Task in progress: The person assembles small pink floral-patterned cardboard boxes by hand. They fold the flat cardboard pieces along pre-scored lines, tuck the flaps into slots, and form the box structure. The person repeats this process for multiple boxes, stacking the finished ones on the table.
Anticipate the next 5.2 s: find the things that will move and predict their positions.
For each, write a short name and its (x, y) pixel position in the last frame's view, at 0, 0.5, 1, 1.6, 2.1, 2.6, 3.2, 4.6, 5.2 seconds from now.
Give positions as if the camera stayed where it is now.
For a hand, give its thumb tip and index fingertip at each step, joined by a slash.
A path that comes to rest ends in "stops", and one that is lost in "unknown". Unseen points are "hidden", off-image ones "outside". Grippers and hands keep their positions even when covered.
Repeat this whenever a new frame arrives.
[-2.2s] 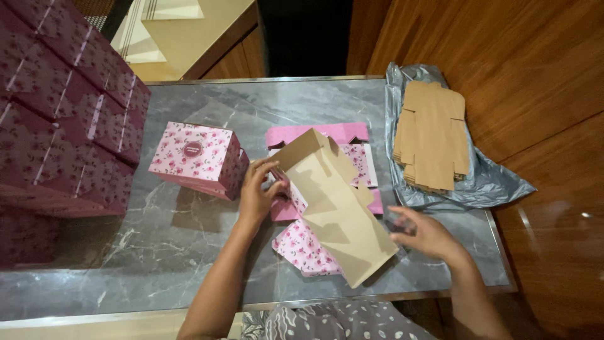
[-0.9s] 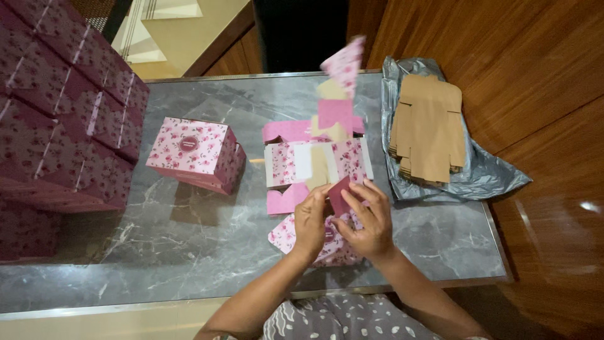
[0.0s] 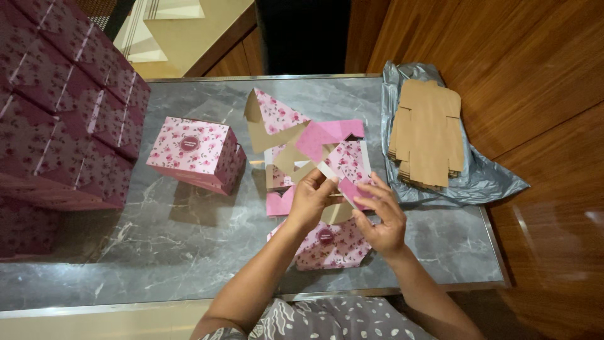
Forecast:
pink floral cardboard box: (319, 159) (319, 180) (317, 175) (311, 177) (307, 179) (308, 177) (336, 161) (344, 173) (346, 170)
left hand: (335, 178)/(339, 172) (315, 190)/(325, 178) (317, 213)/(327, 204) (317, 194)/(318, 190) (323, 196)/(327, 193) (336, 199)/(340, 196) (327, 153)/(332, 152) (347, 164)/(354, 168) (362, 193)/(370, 182)
right hand: (353, 211)/(357, 200) (387, 184)/(390, 168) (350, 226)/(353, 218) (367, 213)/(369, 212) (358, 210)/(358, 207) (358, 199)/(360, 196) (340, 210)/(345, 202) (364, 192)/(365, 191) (370, 186)/(377, 183)

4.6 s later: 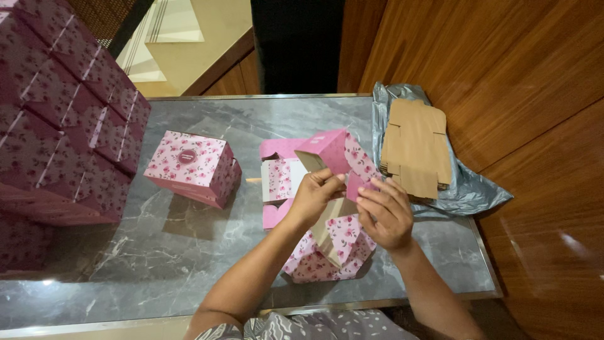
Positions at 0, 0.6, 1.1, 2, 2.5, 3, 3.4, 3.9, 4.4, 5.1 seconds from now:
pink floral cardboard box: (340, 184) (342, 181) (354, 206) (345, 175) (339, 176) (333, 197) (329, 204) (324, 201) stops
left hand: (342, 176)/(349, 179) (357, 203)/(365, 192) (290, 193)/(312, 190) (319, 199)/(323, 191) (328, 204)/(331, 197) (290, 203)/(296, 200) (288, 199)/(293, 195) (275, 204)/(280, 187) (295, 205)/(289, 189) (294, 206)/(293, 197)
right hand: (359, 201)/(360, 200) (365, 196)/(371, 192) (394, 177)/(386, 172) (360, 200)/(368, 195) (349, 204)/(351, 194) (398, 203)/(395, 178) (347, 218)/(358, 175) (343, 209)/(360, 175) (338, 210)/(352, 178) (340, 210)/(355, 179)

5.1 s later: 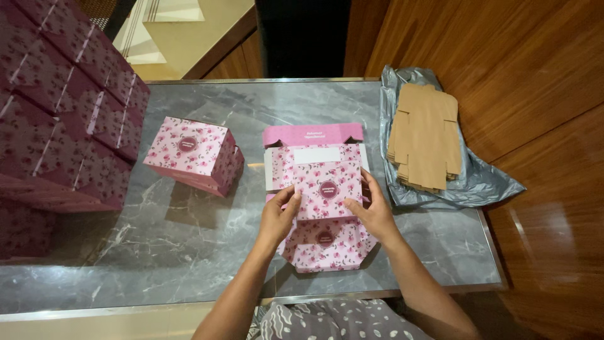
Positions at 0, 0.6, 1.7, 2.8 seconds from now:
pink floral cardboard box: (327, 190) (343, 193) (322, 185) (325, 184)
left hand: (297, 196)/(295, 187) (317, 211)/(305, 179) (290, 208)/(284, 163) (298, 193)/(291, 159)
right hand: (344, 201)/(360, 169) (356, 210)/(377, 177) (346, 210)/(355, 181) (349, 200)/(353, 175)

